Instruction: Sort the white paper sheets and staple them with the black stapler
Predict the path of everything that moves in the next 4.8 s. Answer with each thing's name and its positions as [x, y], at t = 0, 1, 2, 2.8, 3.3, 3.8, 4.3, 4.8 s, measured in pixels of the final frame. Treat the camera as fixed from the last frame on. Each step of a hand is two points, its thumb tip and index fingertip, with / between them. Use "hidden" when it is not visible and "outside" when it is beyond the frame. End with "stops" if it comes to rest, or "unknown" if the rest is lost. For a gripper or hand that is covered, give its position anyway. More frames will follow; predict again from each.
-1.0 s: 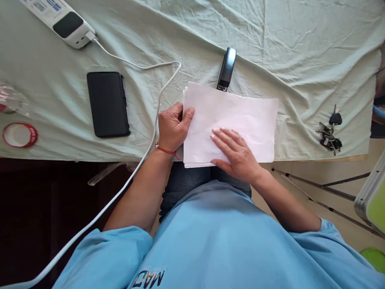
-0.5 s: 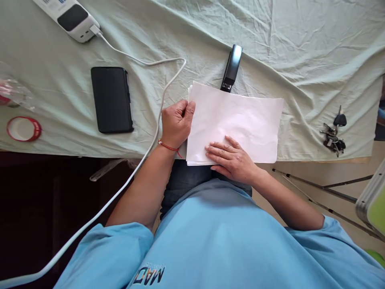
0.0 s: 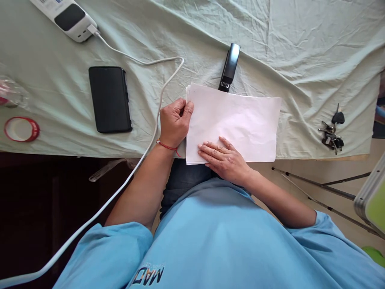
left hand: [198, 101]/[180, 119] [195, 98]/[180, 118] [199, 102]/[180, 119] [194, 105]/[180, 121] [135, 100]/[121, 87] [123, 107]/[95, 92] [162, 121]/[149, 90] [202, 115]/[207, 116]
right hand: [207, 162]/[193, 153] [212, 166]/[200, 167] [211, 164]/[206, 163] [266, 97]/[264, 88] [266, 98]/[263, 91] stops

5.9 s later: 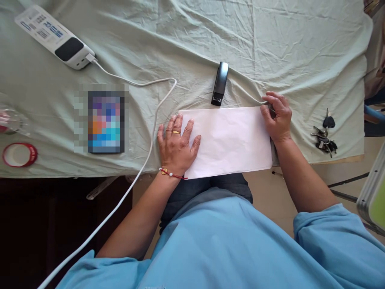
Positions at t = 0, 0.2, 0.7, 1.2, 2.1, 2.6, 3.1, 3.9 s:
right hand: [261, 108]/[258, 100] [256, 111]/[253, 105] [257, 109]/[255, 109] [257, 109]/[256, 109] [257, 108]/[257, 110] [257, 109]/[258, 110] [258, 108]/[257, 110] [256, 110]/[255, 109]

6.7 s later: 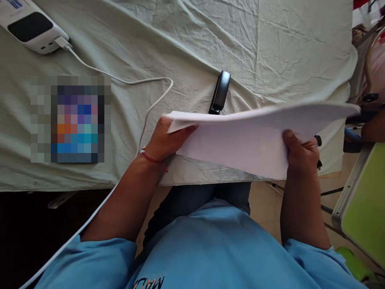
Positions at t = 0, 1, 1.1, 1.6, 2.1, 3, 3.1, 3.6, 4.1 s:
stack of white paper sheets: [248, 138] [239, 152] [239, 150] [246, 149] [244, 148] [244, 144] [245, 144] [244, 145] [247, 154]
black stapler: [220, 92] [220, 92] [220, 92] [223, 84] [223, 86] [203, 91] [203, 91] [205, 89] [205, 80]
left hand: [199, 117]/[187, 131] [198, 115]/[200, 117] [198, 114]/[200, 115] [232, 88]/[219, 87] [231, 92]/[219, 86] [208, 90]/[198, 89] [200, 94]/[197, 91] [190, 119]/[213, 109] [196, 118]/[205, 100]
right hand: [284, 132]/[280, 133] [272, 141]/[273, 141] [272, 140]/[273, 139] [278, 139]/[279, 139] [276, 137]/[276, 137] [271, 126]/[273, 127] [273, 125]/[274, 126] [274, 125]/[274, 125] [277, 131]/[278, 130]

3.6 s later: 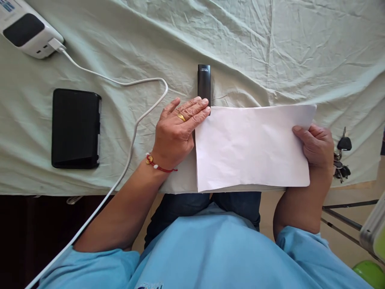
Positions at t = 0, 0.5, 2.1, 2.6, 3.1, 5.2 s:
stack of white paper sheets: [253, 148] [255, 158] [264, 96] [266, 95] [269, 95] [270, 90]
black stapler: [204, 87] [202, 76] stops
left hand: [190, 121]/[215, 109] [196, 120]/[206, 100] [211, 126]/[192, 131] [210, 127]/[188, 132] [209, 121]/[186, 132] unknown
right hand: [290, 126]/[289, 125] [294, 133]/[294, 132] [309, 113]/[305, 114] [309, 114]/[308, 111] [311, 112]/[310, 109] [316, 112]/[318, 111]

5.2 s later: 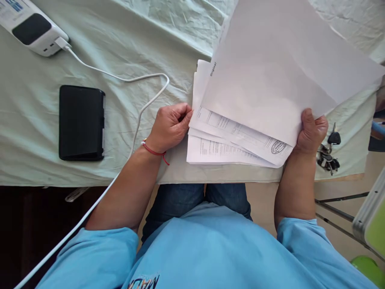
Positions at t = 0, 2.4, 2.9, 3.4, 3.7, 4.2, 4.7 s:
stack of white paper sheets: [265, 88] [249, 112] [249, 115] [250, 127] [245, 106] [237, 137] [240, 152]
right hand: [306, 108]/[308, 108] [292, 134]/[311, 116] [299, 133]/[317, 123] [286, 133]/[298, 123] [291, 124]/[300, 123] [274, 139]/[274, 135] [275, 145]/[275, 140]

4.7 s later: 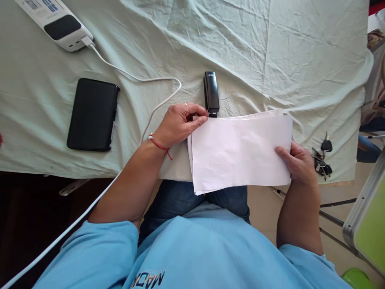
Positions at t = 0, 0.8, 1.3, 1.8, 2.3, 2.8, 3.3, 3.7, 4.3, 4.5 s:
stack of white paper sheets: [241, 153] [238, 153] [236, 151] [234, 152] [233, 156] [235, 147] [232, 144] [242, 135] [246, 150] [255, 142]
left hand: [206, 119]/[208, 116] [203, 126]/[202, 128] [203, 126]/[206, 126] [201, 125]/[209, 120] [202, 134]/[205, 122] [216, 132]/[211, 117] [216, 124]/[207, 133] [211, 115]/[206, 121] unknown
right hand: [274, 148]/[274, 144] [276, 138]/[280, 139] [273, 132]/[275, 132] unknown

